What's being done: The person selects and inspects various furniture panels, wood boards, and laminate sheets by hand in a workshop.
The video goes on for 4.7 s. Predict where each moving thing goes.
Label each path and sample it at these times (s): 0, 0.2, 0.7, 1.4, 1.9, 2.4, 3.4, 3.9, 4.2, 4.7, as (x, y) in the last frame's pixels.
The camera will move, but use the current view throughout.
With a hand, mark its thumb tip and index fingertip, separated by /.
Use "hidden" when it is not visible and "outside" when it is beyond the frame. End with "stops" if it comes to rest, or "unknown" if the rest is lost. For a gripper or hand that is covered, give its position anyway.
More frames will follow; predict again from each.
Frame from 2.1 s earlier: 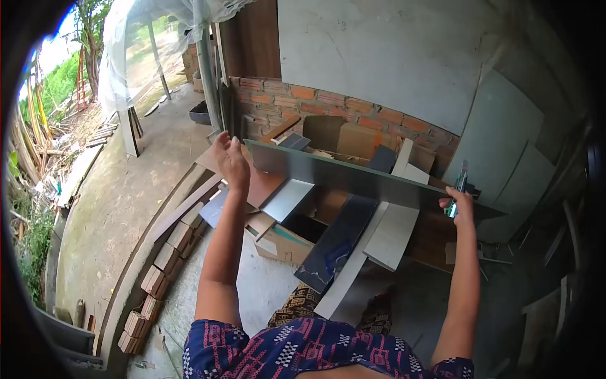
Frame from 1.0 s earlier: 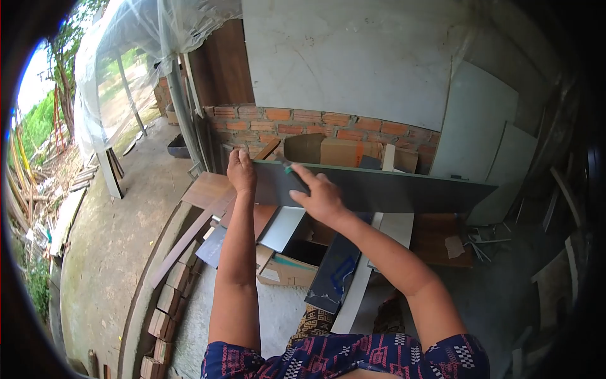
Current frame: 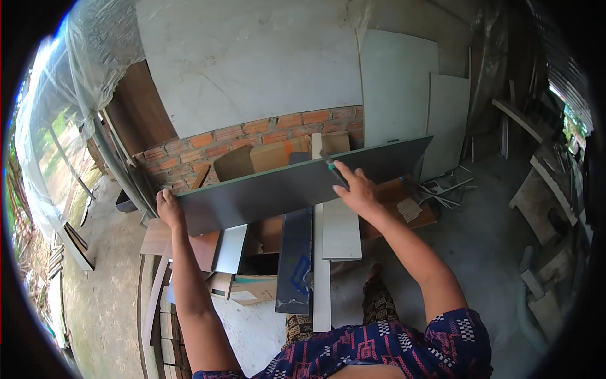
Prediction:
long dark gray panel: (295, 187) (301, 183) (316, 180) (318, 181) (315, 182) (306, 183) (315, 219) (317, 227) (322, 229) (330, 231)
green utility knife: (336, 171) (373, 161) (423, 150) (402, 154) (432, 149) (367, 166) (378, 212) (377, 231) (381, 234) (382, 237)
left hand: (165, 188)/(170, 195) (165, 188)/(169, 192) (165, 188)/(169, 191) (165, 188)/(168, 191) (164, 189)/(168, 191) (166, 189)/(168, 192) (179, 243)/(180, 236) (180, 257)/(185, 252) (193, 247)/(202, 247) (209, 243)/(208, 247)
right hand: (338, 189)/(339, 163) (372, 177)/(377, 153) (419, 160)/(426, 144) (403, 168)/(406, 149) (431, 157)/(437, 145) (370, 182)/(371, 159) (373, 214)/(367, 210) (369, 231)/(367, 232) (374, 234)/(371, 235) (374, 238)/(371, 240)

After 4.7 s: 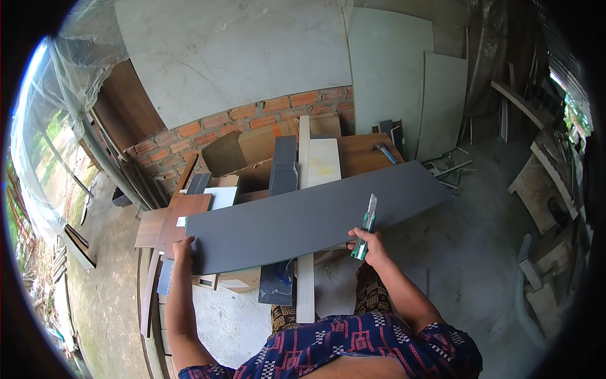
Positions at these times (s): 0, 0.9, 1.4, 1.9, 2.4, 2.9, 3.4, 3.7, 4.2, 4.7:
long dark gray panel: (311, 221) (270, 223) (272, 227) (285, 221) (285, 219) (277, 218) (272, 223) (268, 223) stops
green utility knife: (365, 227) (320, 195) (313, 194) (329, 208) (323, 227) (311, 226) (313, 226) (305, 229) stops
left hand: (192, 236)/(192, 239) (214, 334)/(212, 334) (229, 334)/(223, 332) (274, 329)/(277, 329) (273, 317)/(281, 314) (271, 312)/(280, 307) (255, 306)/(263, 304) (256, 305)/(264, 302) (247, 301)/(253, 298) (245, 303)/(254, 299)
right hand: (357, 229)/(354, 230) (309, 199)/(309, 203) (303, 199)/(304, 201) (319, 215)/(321, 216) (316, 236)/(318, 235) (308, 238)/(308, 233) (308, 236)/(306, 229) (306, 242)/(303, 232) (304, 244)/(295, 226) (308, 243)/(302, 223)

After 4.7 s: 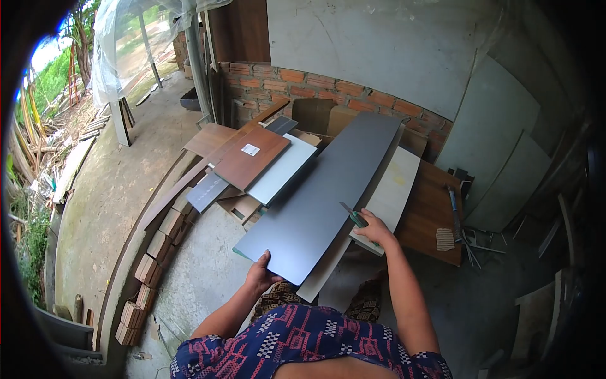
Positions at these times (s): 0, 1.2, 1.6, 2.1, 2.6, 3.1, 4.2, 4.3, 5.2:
left hand: (267, 252)/(275, 254) (266, 257)/(265, 244) (175, 329)/(27, 180) unknown

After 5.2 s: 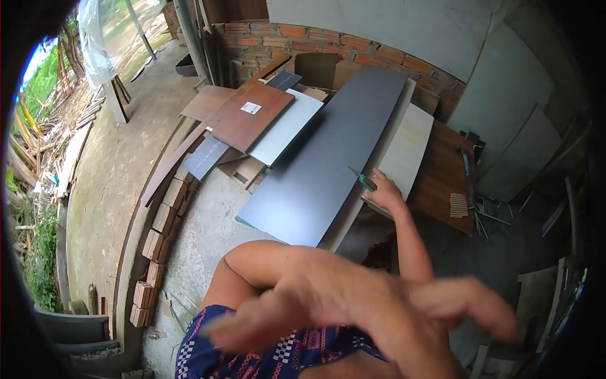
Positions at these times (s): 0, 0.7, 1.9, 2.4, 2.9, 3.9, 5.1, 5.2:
green utility knife: (365, 181) (364, 183) (364, 183) (364, 184) (365, 181) (433, 305) (467, 237) (471, 240)
small brown panel with white label: (252, 116) (252, 116) (251, 124) (253, 126) (261, 137) (449, 189) (446, 201) (446, 200)
left hand: (274, 283)/(463, 334) (234, 149)/(239, 153) (240, 148)/(244, 155) (242, 144)/(246, 146) (236, 158)/(246, 156) (442, 196)/(441, 186) (427, 200)/(433, 191) (426, 200)/(433, 191)
right hand: (365, 197)/(367, 179) (365, 197)/(366, 180) (363, 198)/(365, 181) (364, 198)/(365, 181) (369, 195)/(369, 185) (435, 300)/(437, 297) (458, 244)/(474, 234) (462, 244)/(476, 236)

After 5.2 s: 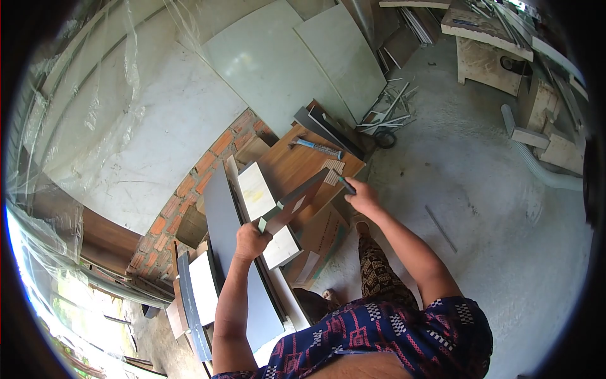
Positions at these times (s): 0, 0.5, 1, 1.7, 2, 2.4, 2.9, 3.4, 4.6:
green utility knife: (346, 184) (312, 209) (353, 188) (330, 217) (289, 234) (310, 207) (315, 211) (367, 240) (372, 266)
small brown panel with white label: (295, 202) (297, 201) (288, 202) (294, 210) (293, 206) (288, 205) (290, 208) (286, 219) (261, 213)
left hand: (269, 235)/(267, 225) (269, 233)/(268, 224) (272, 232)/(266, 225) (261, 219)/(261, 218) (255, 221)/(260, 222) (254, 222)/(261, 222) (257, 225)/(262, 225) (268, 236)/(270, 234) (261, 231)/(267, 224)
right hand: (346, 195)/(345, 176) (322, 222)/(313, 199) (348, 200)/(353, 189) (333, 229)/(332, 207) (296, 246)/(289, 225) (312, 214)/(311, 195) (318, 220)/(318, 202) (361, 242)/(364, 238) (367, 272)/(370, 272)

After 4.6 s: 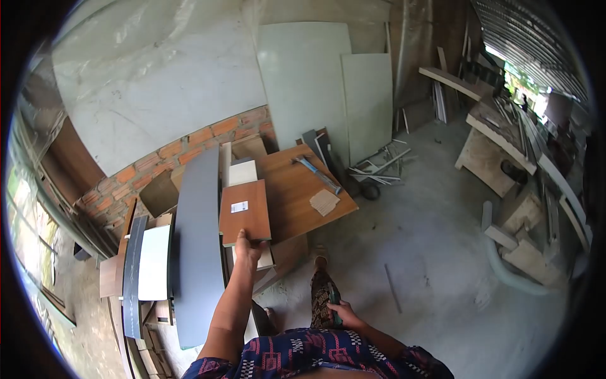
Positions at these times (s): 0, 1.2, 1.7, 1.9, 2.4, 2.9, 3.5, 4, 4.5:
small white panel: (154, 262) (154, 262) (154, 266) (156, 266) (155, 267) (155, 267) (160, 277) (157, 278) (217, 246)
left hand: (240, 231)/(247, 226) (152, 301)/(157, 301) (145, 289)/(147, 301) (146, 290)/(146, 300) (150, 293)/(144, 300) (148, 291)/(148, 299) (154, 301)/(156, 300) (153, 304)/(156, 299) (190, 272)/(188, 264)

